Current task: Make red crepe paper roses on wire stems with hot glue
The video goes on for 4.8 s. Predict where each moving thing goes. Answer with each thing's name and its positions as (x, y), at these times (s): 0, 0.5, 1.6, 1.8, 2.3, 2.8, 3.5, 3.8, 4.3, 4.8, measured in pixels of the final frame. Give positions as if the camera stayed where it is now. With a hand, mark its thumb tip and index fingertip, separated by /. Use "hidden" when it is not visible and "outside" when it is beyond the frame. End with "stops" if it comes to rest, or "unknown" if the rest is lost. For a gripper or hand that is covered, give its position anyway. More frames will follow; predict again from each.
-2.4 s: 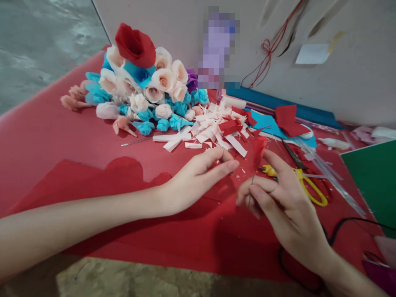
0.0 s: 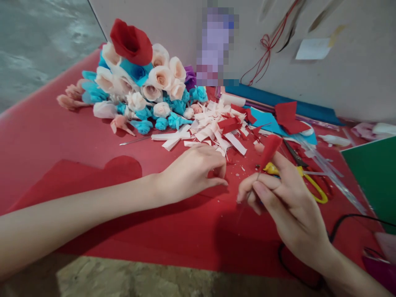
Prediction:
red crepe paper rosebud on wire stem: (269, 152) (273, 149) (284, 137) (285, 138) (297, 146) (294, 143) (290, 141) (286, 141) (299, 141) (339, 126)
left hand: (230, 181)/(220, 179) (219, 168)/(220, 165) (226, 158)/(245, 155) (227, 160)/(247, 156) (225, 163)/(248, 160) (229, 167)/(254, 165) (229, 162)/(253, 160) (227, 161)/(251, 157) (233, 167)/(261, 157) (228, 160)/(250, 148)
right hand: (257, 184)/(244, 198) (259, 184)/(248, 196) (268, 164)/(271, 169) (245, 179)/(270, 176) (244, 181)/(278, 184) (245, 176)/(277, 182) (251, 176)/(275, 180) (252, 174)/(275, 178) (255, 173)/(286, 177) (263, 162)/(300, 167)

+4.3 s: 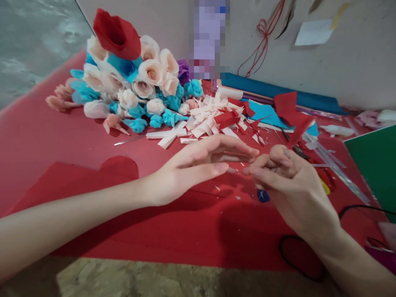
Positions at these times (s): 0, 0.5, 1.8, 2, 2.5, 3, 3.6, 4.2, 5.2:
red crepe paper rosebud on wire stem: (298, 132) (343, 113) (256, 133) (239, 154) (231, 160) (236, 163) (238, 176) (231, 163) (247, 187)
left hand: (229, 163)/(257, 151) (223, 155)/(246, 141) (219, 146)/(236, 126) (237, 169)/(243, 161) (240, 174)/(242, 176) (246, 180)/(230, 178) (243, 186)/(250, 188) (244, 178)/(247, 178) (221, 158)/(229, 153)
right hand: (252, 168)/(285, 170) (261, 156)/(300, 159) (240, 166)/(259, 168) (233, 183)/(244, 183) (234, 184)/(231, 180) (237, 181)/(230, 187) (232, 185)/(234, 204) (233, 184)/(223, 190) (244, 181)/(235, 181)

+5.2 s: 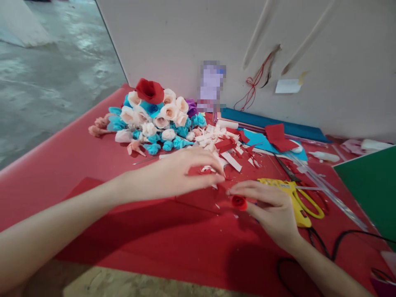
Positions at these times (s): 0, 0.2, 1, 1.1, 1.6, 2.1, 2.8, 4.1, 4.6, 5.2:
red crepe paper rosebud on wire stem: (239, 202) (233, 207) (230, 202) (230, 202) (230, 203) (233, 198) (233, 198) (237, 195) (260, 208) (259, 194)
red crepe paper petal: hidden (167, 194) (172, 194) (172, 195) (171, 196) (172, 195) (172, 195) (179, 192) (250, 185) (264, 192)
left hand: (219, 179)/(225, 175) (189, 171)/(197, 175) (170, 193)/(171, 198) (171, 193)/(175, 196) (170, 193)/(168, 199) (172, 197)/(176, 199) (169, 196)/(168, 200) (181, 181)/(176, 174) (251, 187)/(256, 157) (262, 189)/(285, 182)
right hand: (237, 197)/(230, 197) (238, 198)/(232, 198) (235, 197)/(230, 198) (234, 196)/(229, 198) (234, 196)/(229, 199) (238, 193)/(232, 192) (237, 194)/(232, 195) (238, 196)/(237, 198) (251, 205)/(252, 206) (253, 193)/(256, 194)

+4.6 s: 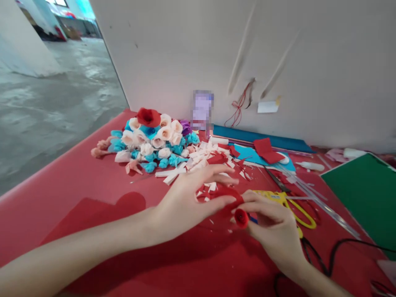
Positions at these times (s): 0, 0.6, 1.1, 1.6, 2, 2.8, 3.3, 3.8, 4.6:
red crepe paper rosebud on wire stem: (241, 218) (242, 204) (235, 197) (237, 199) (228, 184) (232, 189) (235, 196) (232, 196) (224, 192)
red crepe paper petal: (225, 196) (236, 202) (230, 203) (232, 202) (230, 180) (234, 187) (239, 191) (237, 194) (228, 193)
left hand: (231, 198)/(234, 173) (239, 200)/(257, 192) (243, 209)/(250, 200) (240, 208)/(250, 201) (236, 194)/(239, 195) (239, 199)/(241, 198) (232, 204)/(245, 202) (236, 208)/(240, 203) (226, 203)/(234, 197)
right hand: (235, 215)/(233, 216) (237, 204)/(238, 205) (237, 206)/(235, 206) (234, 207)/(235, 205) (239, 201)/(240, 188) (235, 201)/(233, 200) (238, 204)/(238, 207) (237, 208)/(237, 212) (240, 206)/(238, 203)

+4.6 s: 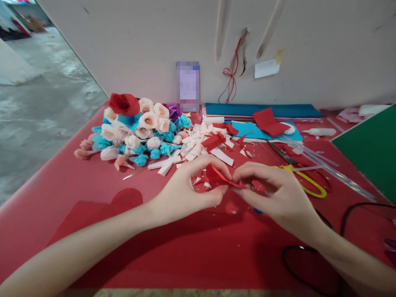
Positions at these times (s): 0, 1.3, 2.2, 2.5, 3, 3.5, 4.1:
red crepe paper rosebud on wire stem: (218, 177) (222, 180) (232, 190) (235, 196) (237, 202) (229, 186) (213, 197)
red crepe paper petal: (223, 177) (228, 182) (228, 192) (230, 196) (239, 206) (225, 185) (203, 198)
yellow hot glue gun: (287, 170) (287, 170) (287, 170) (287, 170) (287, 170) (287, 170) (285, 178)
left hand: (222, 188)/(229, 181) (223, 189)/(231, 177) (229, 195)/(231, 195) (226, 196)/(228, 203) (230, 198)/(223, 205) (222, 189)/(222, 195) (212, 195)/(214, 197)
right hand: (239, 189)/(235, 187) (240, 188)/(238, 188) (242, 197)/(242, 198) (245, 198)/(240, 196) (245, 208)/(238, 196) (241, 200)/(239, 195) (292, 188)/(289, 185)

